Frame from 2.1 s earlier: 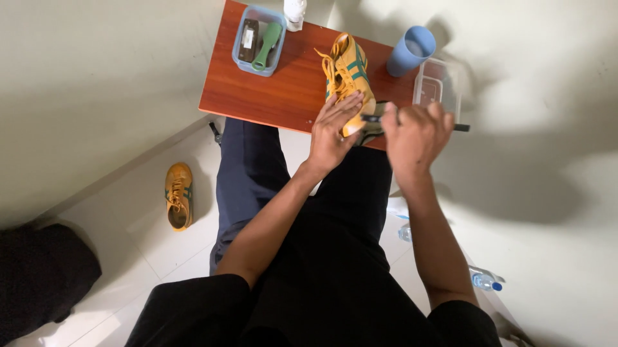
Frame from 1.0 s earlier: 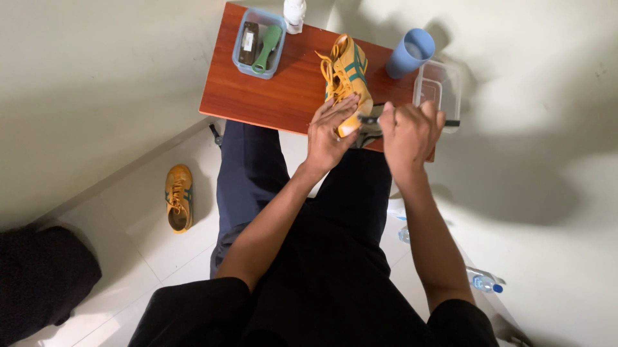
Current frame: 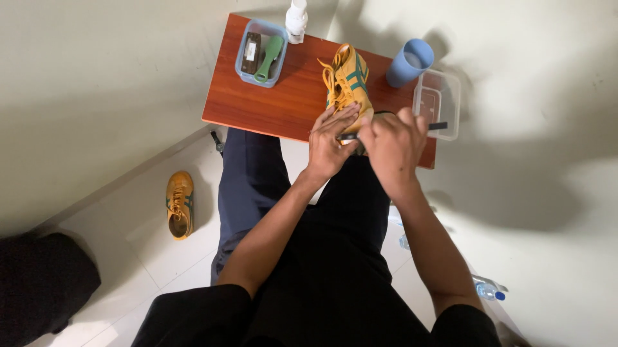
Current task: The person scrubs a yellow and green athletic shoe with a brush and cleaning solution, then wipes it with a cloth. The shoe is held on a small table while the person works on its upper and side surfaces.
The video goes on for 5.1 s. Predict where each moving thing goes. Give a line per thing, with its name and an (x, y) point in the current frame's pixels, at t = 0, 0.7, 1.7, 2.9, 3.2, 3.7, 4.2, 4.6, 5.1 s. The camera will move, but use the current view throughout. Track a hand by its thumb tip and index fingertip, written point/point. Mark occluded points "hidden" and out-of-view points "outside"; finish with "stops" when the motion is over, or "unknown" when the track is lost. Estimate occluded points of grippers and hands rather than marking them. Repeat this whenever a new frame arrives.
black long-handled brush: (392, 131) (397, 120) (390, 116) (387, 132) (399, 135) (381, 140) (378, 134) (376, 139) (365, 139)
left hand: (362, 138)/(358, 115) (359, 132)/(352, 114) (356, 133)/(346, 117) (360, 138)/(355, 121) (359, 137)/(357, 118) (357, 137)/(353, 121) (352, 135)/(347, 122) (347, 140)/(346, 120) (338, 136)/(340, 118)
right hand: (365, 116)/(379, 142) (387, 100)/(386, 130) (388, 99)/(385, 129) (359, 119)/(373, 142) (376, 113)/(382, 139) (368, 122)/(373, 147) (375, 120)/(375, 138) (361, 121)/(366, 147) (358, 120)/(361, 142)

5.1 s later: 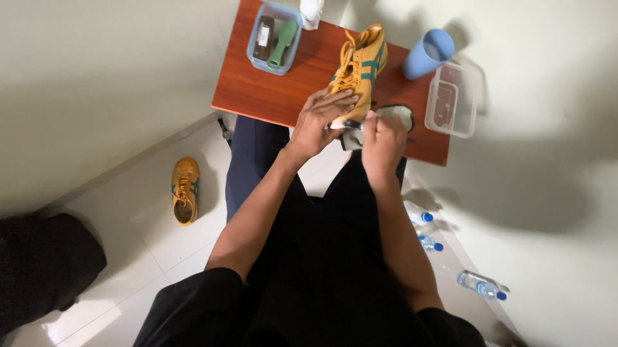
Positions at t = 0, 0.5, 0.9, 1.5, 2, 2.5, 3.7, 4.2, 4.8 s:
yellow and green athletic shoe: (359, 74) (345, 74) stops
black long-handled brush: (379, 132) (369, 124) (381, 125) (443, 82) (466, 64) (462, 60) (453, 46) stops
left hand: (351, 127)/(354, 109) (331, 120)/(336, 110) (314, 129)/(335, 112) (384, 109)/(384, 94) (421, 77)/(428, 56) (421, 69)/(428, 54) (390, 112)/(394, 103) (377, 141)/(378, 133) (378, 141)/(371, 138)
right hand: (372, 112)/(374, 135) (375, 113)/(365, 134) (381, 125)/(381, 115) (441, 89)/(444, 76) (473, 73)/(463, 54) (449, 64)/(439, 64) (397, 125)/(394, 120) (388, 140)/(385, 135) (391, 134)/(388, 135)

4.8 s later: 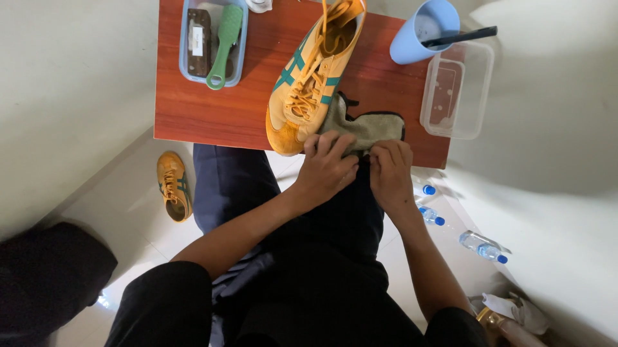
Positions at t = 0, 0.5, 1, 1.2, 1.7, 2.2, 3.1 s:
yellow and green athletic shoe: (313, 77) (313, 77) (313, 77) (313, 77) (320, 66) (315, 73) (333, 60)
gray-green cloth with dark trim: (362, 127) (355, 135) (368, 132) (359, 133) (385, 114) (374, 113) (367, 120)
left hand: (359, 164)/(350, 161) (360, 159)/(355, 156) (350, 145)/(350, 144) (351, 126)/(349, 120) (335, 141)/(332, 105) (294, 156)/(299, 126) (341, 150)/(345, 119)
right hand: (374, 152)/(371, 156) (381, 144)/(379, 146) (417, 106)/(413, 110) (375, 140)/(390, 89) (415, 96)/(419, 97) (403, 106)/(399, 90) (371, 123)/(377, 99)

